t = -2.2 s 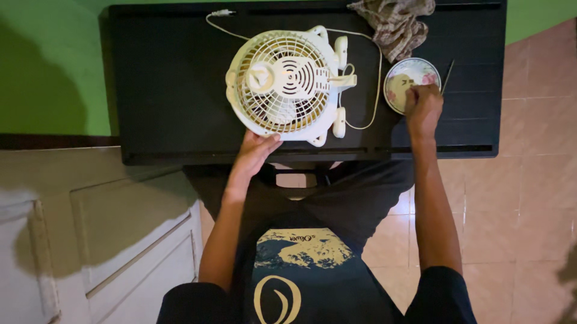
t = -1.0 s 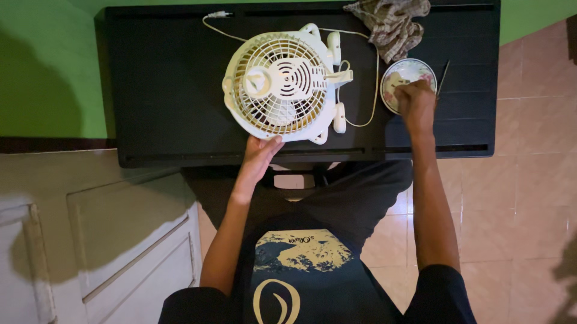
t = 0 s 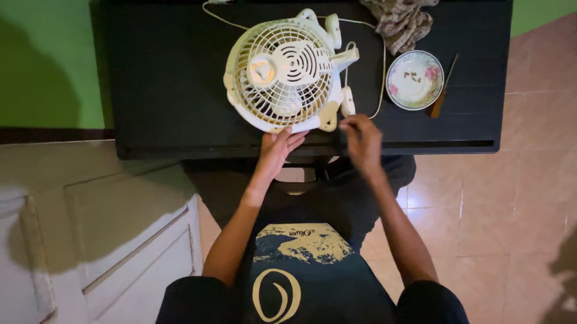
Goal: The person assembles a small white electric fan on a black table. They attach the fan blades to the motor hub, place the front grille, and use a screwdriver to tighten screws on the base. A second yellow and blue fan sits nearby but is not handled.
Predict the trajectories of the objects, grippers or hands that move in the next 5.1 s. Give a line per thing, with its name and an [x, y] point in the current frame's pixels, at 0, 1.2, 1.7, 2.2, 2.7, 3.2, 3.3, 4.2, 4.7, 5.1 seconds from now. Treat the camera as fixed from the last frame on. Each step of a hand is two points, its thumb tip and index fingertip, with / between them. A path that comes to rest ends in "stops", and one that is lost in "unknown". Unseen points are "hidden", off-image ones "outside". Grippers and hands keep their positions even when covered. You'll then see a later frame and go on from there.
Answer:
screwdriver with orange handle: [444, 88] [444, 88] [444, 88] [444, 88] [444, 88] [444, 88] [444, 88] [444, 88] [444, 88] [458, 89]
small metal screw: [341, 126] [326, 128] [325, 128] hidden hidden hidden hidden hidden hidden hidden
left hand: [289, 128]/[294, 117] [292, 128]/[295, 117] [292, 129]/[297, 118] [292, 129]/[296, 119] [293, 128]/[296, 118] [292, 128]/[295, 118] [292, 128]/[297, 118] [327, 75]/[320, 35] [326, 83]/[320, 43] [322, 83]/[316, 42]
right hand: [346, 125]/[347, 123] [332, 133]/[332, 124] [330, 130]/[331, 124] [335, 131]/[331, 124] [331, 130]/[330, 124] [332, 130]/[332, 124] [331, 130]/[332, 123] [355, 123]/[356, 117] [442, 102]/[446, 100] [445, 99]/[443, 93]

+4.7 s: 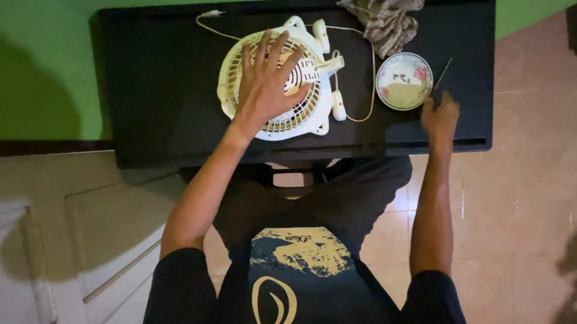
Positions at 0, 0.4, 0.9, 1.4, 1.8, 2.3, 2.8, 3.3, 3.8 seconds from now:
screwdriver with orange handle: [438, 84] [432, 83] [428, 85] [432, 89] [458, 95] [337, 130] [327, 129] [312, 128] [300, 126]
right hand: [429, 99]/[433, 97] [431, 96]/[430, 90] [415, 99]/[419, 106] [423, 104]/[424, 107] [458, 102]/[457, 103] [363, 138]/[348, 124] [354, 138]/[340, 123] [334, 147]/[338, 144] [329, 129]/[328, 125]

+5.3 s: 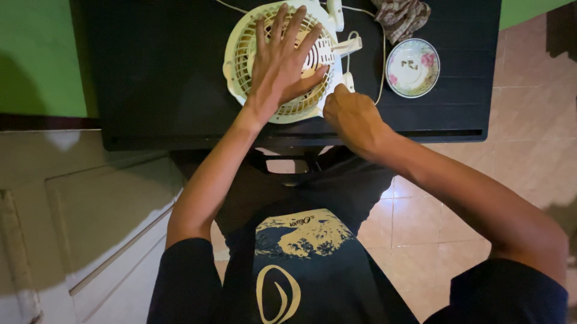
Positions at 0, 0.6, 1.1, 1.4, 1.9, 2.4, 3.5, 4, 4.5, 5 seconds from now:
screwdriver with orange handle: [321, 109] [323, 110] [325, 111] [327, 112] [323, 110] [325, 112] [336, 114] [329, 113] [334, 114] [334, 115]
right hand: [338, 117]/[336, 115] [340, 117]/[339, 116] [340, 118]/[337, 116] [340, 115]/[340, 111] [340, 115]/[338, 110] [343, 116]/[341, 109] [349, 119]/[348, 114] [351, 128]/[350, 127] [353, 127]/[355, 128] [350, 120]/[349, 112]

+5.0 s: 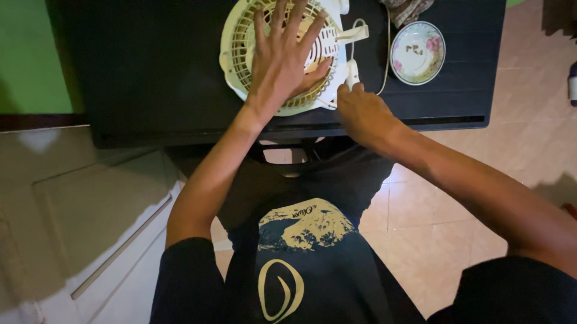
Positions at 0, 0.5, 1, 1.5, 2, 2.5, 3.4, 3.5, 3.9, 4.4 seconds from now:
right hand: [349, 112]/[348, 103] [353, 123]/[350, 120] [352, 127]/[354, 127] [349, 118]/[346, 112] [347, 121]/[347, 118] [356, 130]/[357, 129] [351, 129]/[351, 128] [350, 128]/[347, 126] [358, 125]/[357, 120] [351, 127]/[355, 125]

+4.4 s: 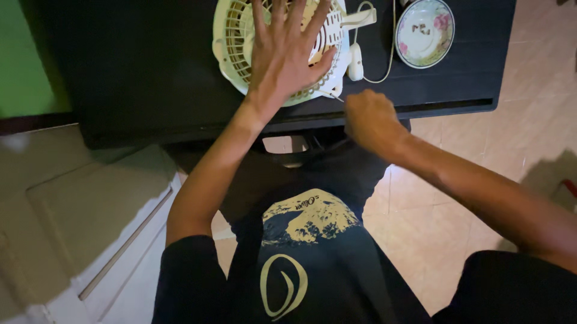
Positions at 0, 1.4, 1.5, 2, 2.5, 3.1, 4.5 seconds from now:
small white electric fan: [281, 42] [286, 48] [288, 45] [300, 44] [287, 49] stops
screwdriver with orange handle: [341, 100] [461, 69] [455, 58] [434, 29] [377, 13] [364, 18] [360, 18]
small metal screw: hidden hidden hidden hidden [360, 27] [349, 35] hidden
left hand: [332, 47]/outside [318, 30]/outside [312, 23]/outside [324, 40]/outside [327, 48]/[327, 3] stops
right hand: [354, 118]/[357, 116] [443, 78]/[445, 76] [439, 62]/[443, 58] [427, 33]/[434, 34] [364, 27]/[364, 25] [353, 33]/[356, 29] [351, 33]/[356, 30]

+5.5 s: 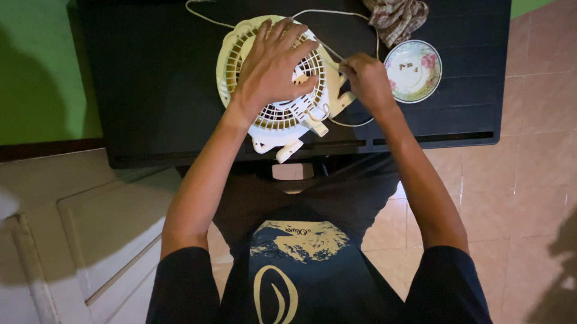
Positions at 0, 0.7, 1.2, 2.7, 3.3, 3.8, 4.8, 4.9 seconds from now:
screwdriver with orange handle: [342, 59] [344, 61] [370, 49] [368, 64] [368, 63] [363, 64] [342, 64] [340, 64]
right hand: [342, 70]/[344, 64] [343, 71]/[344, 63] [362, 64]/[365, 49] [384, 61]/[384, 62] [384, 63]/[383, 62] [377, 69]/[383, 68] [351, 65]/[355, 69] [353, 59]/[358, 63]

